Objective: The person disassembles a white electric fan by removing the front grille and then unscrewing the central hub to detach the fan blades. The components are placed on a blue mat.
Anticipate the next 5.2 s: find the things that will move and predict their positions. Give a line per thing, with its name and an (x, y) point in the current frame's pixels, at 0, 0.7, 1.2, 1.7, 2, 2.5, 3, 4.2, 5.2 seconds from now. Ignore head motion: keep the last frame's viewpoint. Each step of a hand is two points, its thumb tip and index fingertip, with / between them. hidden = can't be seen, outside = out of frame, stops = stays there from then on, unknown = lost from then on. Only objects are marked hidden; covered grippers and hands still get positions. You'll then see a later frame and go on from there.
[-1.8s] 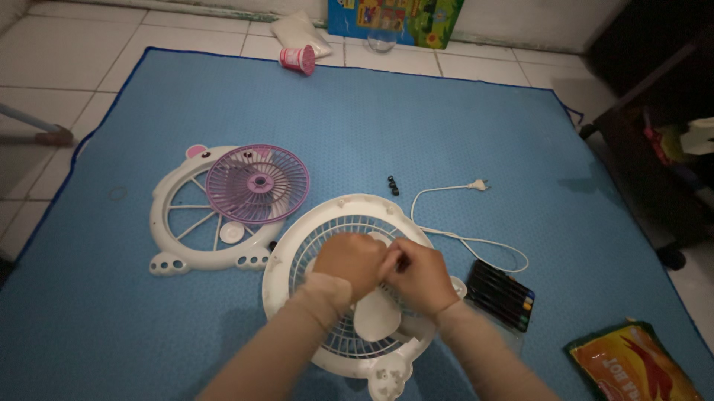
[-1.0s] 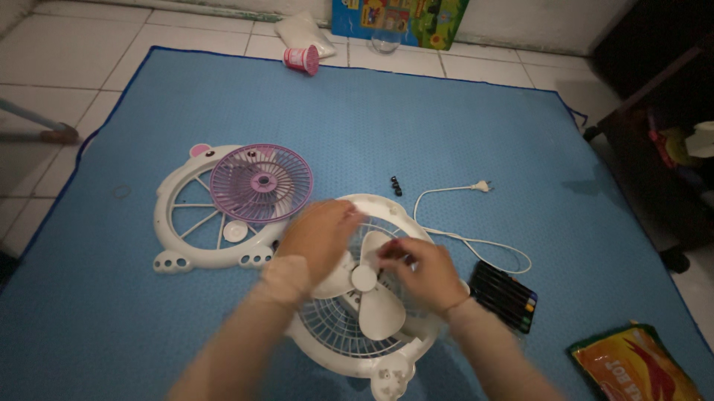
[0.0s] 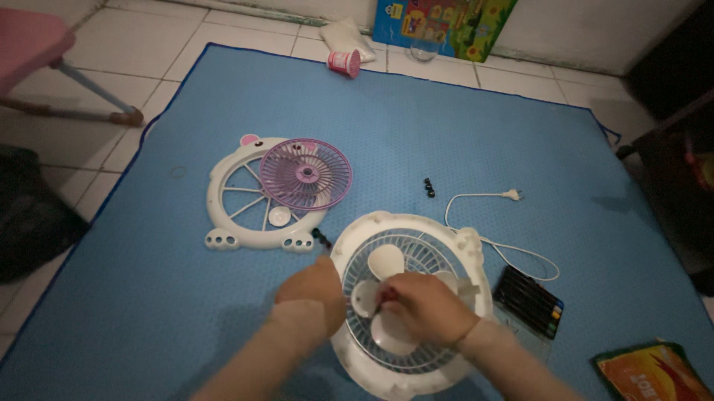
white fan housing with rear grille: (404, 303) (411, 306) (413, 306) (411, 278) (402, 249) stops
white fan blades with motor: (399, 290) (408, 289) (403, 284) (405, 256) (404, 234) stops
black screwdriver with red cap: (387, 295) (395, 306) (396, 286) (398, 267) (399, 256) (397, 263) hidden hidden hidden
left hand: (342, 299)/(321, 279) (402, 243)/(419, 210) (402, 233)/(431, 213) (381, 217)/(406, 188) (364, 197)/(374, 164) (412, 212)/(418, 192) (400, 273)/(411, 267) (395, 277)/(401, 275) (396, 286)/(396, 278)
right hand: (385, 307)/(382, 300) (396, 316)/(391, 310) (403, 302)/(387, 293) (401, 282)/(392, 276) (400, 266)/(393, 258) (400, 268)/(395, 263) (404, 278)/(391, 267) (399, 272)/(391, 268) (393, 294)/(393, 253)

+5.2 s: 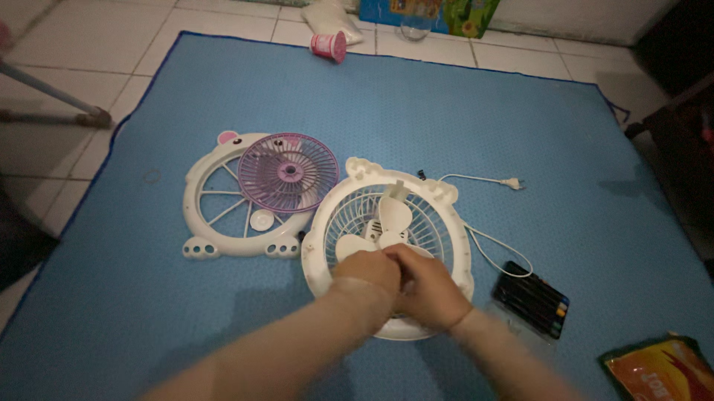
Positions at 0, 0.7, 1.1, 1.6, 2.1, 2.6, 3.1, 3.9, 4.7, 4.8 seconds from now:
left hand: (385, 291)/(386, 282) (395, 285)/(396, 287) (372, 289)/(378, 279) (390, 278)/(383, 274) (392, 288)/(398, 286) (390, 286)/(393, 284) (400, 293)/(415, 276) (402, 293)/(397, 277) (380, 280)/(377, 278) (382, 282)/(375, 279)
right hand: (381, 301)/(380, 257) (391, 283)/(383, 264) (386, 300)/(378, 263) (376, 294)/(388, 250) (391, 294)/(386, 253) (386, 292)/(388, 252) (390, 293)/(386, 254) (382, 290)/(389, 250) (396, 279)/(387, 258) (395, 281)/(387, 265)

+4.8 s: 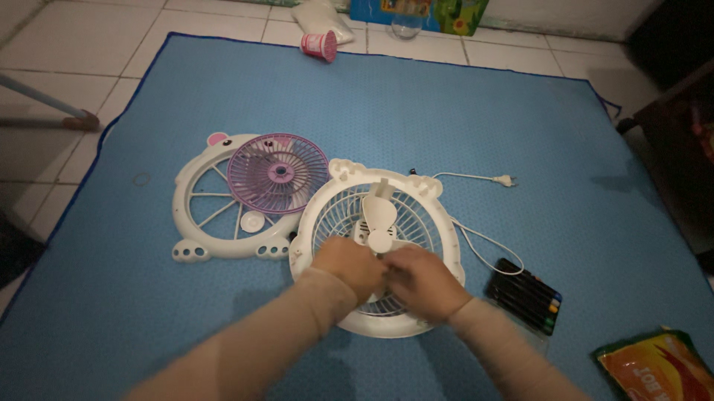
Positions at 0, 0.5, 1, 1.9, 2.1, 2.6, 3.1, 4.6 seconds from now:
white fan blades with motor: (379, 239) (379, 239) (379, 239) (379, 239) (379, 239) (379, 239) (383, 232) (360, 222)
black screwdriver with red cap: hidden hidden hidden hidden hidden hidden (340, 220) (335, 192)
left hand: (373, 282)/(366, 279) (367, 278)/(378, 266) (346, 279)/(349, 276) (370, 281)/(368, 273) (429, 279)/(419, 272) (460, 255)/(458, 250) (347, 222)/(345, 211) (344, 215)/(304, 184)
right hand: (386, 281)/(378, 265) (370, 296)/(375, 291) (362, 293)/(375, 291) (407, 278)/(405, 273) (487, 281)/(487, 277) (504, 312)/(497, 305) (394, 273)/(394, 230) (370, 249)/(365, 231)

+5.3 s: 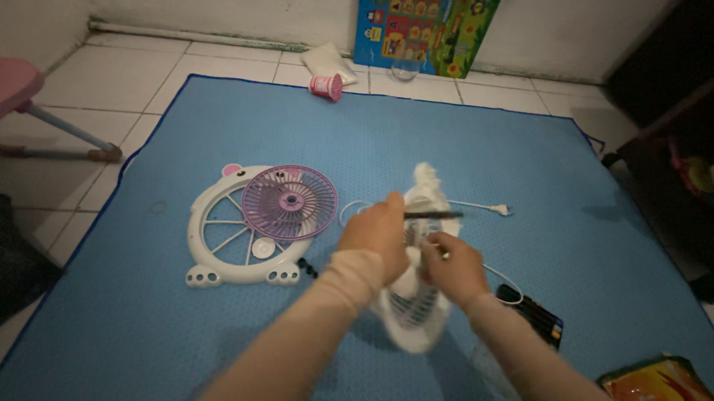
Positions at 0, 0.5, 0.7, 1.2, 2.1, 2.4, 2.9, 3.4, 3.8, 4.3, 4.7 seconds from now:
white fan housing with rear grille: (413, 262) (388, 271) (381, 271) (379, 263) (387, 268) (393, 270) stops
white fan blades with motor: (411, 254) (401, 266) (394, 263) (397, 252) (411, 254) (417, 250) stops
black screwdriver with red cap: (430, 215) (398, 224) (386, 218) (396, 237) hidden hidden hidden hidden hidden (425, 281) (426, 285)
left hand: (400, 252)/(390, 215) (359, 228)/(370, 208) (347, 212)/(359, 196) (386, 242)/(371, 220) (404, 298)/(411, 285) (409, 309)/(411, 298) (414, 304)/(410, 295) (427, 286)/(435, 274) (421, 292)/(421, 288) (432, 296)/(432, 283) (423, 297)/(425, 290)
right hand: (423, 247)/(422, 249) (431, 256)/(430, 245) (443, 251)/(444, 231) (432, 299)/(428, 285) (443, 322)/(425, 315) (448, 307)/(426, 301) (426, 313)/(424, 274) (415, 303)/(417, 264) (421, 302)/(416, 258) (417, 305)/(421, 245) (419, 313)/(411, 259)

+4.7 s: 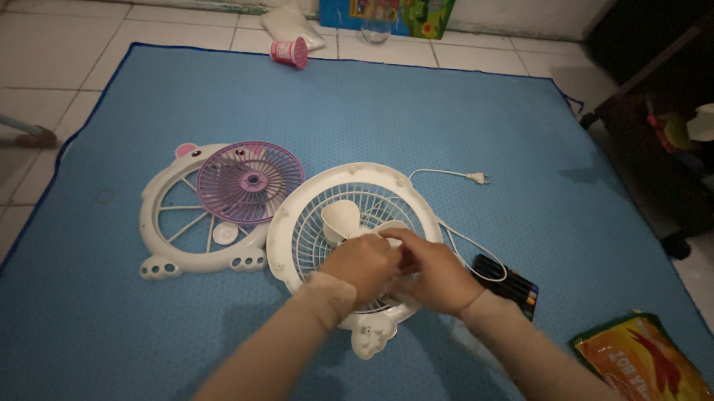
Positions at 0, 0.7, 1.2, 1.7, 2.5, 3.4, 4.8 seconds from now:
black screwdriver with red cap: (395, 261) (397, 268) (401, 269) hidden hidden (409, 245) (414, 266)
left hand: (393, 273)/(395, 266) (390, 277)/(405, 265) (402, 272)/(396, 267) (394, 273)/(410, 264) (384, 282)/(400, 265) (421, 248)/(398, 250) (417, 275)/(409, 260)
right hand: (389, 290)/(379, 234) (390, 287)/(387, 218) (393, 282)/(392, 274) (389, 289)/(384, 261) (387, 281)/(390, 242) (405, 269)/(394, 240) (401, 273)/(394, 263)

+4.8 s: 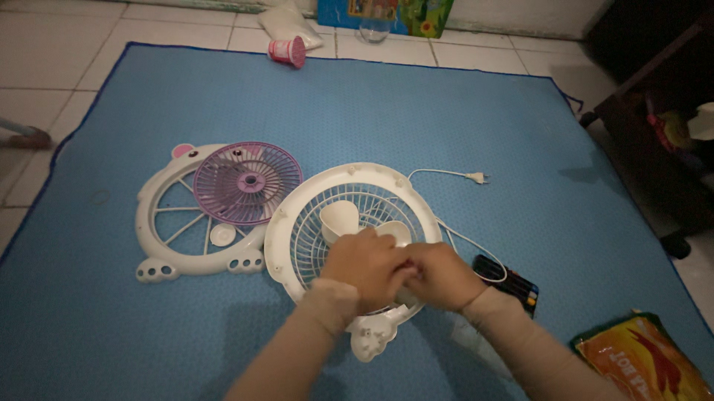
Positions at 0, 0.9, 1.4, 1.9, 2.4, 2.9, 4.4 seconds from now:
white fan housing with rear grille: (355, 247) (355, 247) (347, 257) (343, 258) stops
white fan blades with motor: (358, 229) (373, 247) (365, 243) (356, 239) (337, 240) (350, 232) (352, 258)
black screwdriver with red cap: (409, 266) (407, 244) (394, 274) (412, 250) (419, 236) (432, 227) (428, 226)
left hand: (412, 275)/(404, 260) (379, 248)/(359, 200) (364, 260)/(356, 233) (354, 252)/(347, 229) (331, 249)/(333, 220) (341, 229)/(339, 208) (347, 275)/(352, 224)
right hand: (397, 273)/(389, 263) (403, 256)/(400, 254) (394, 283)/(391, 273) (405, 255)/(398, 252) (414, 237)/(403, 238) (437, 214)/(420, 219) (432, 213)/(411, 221)

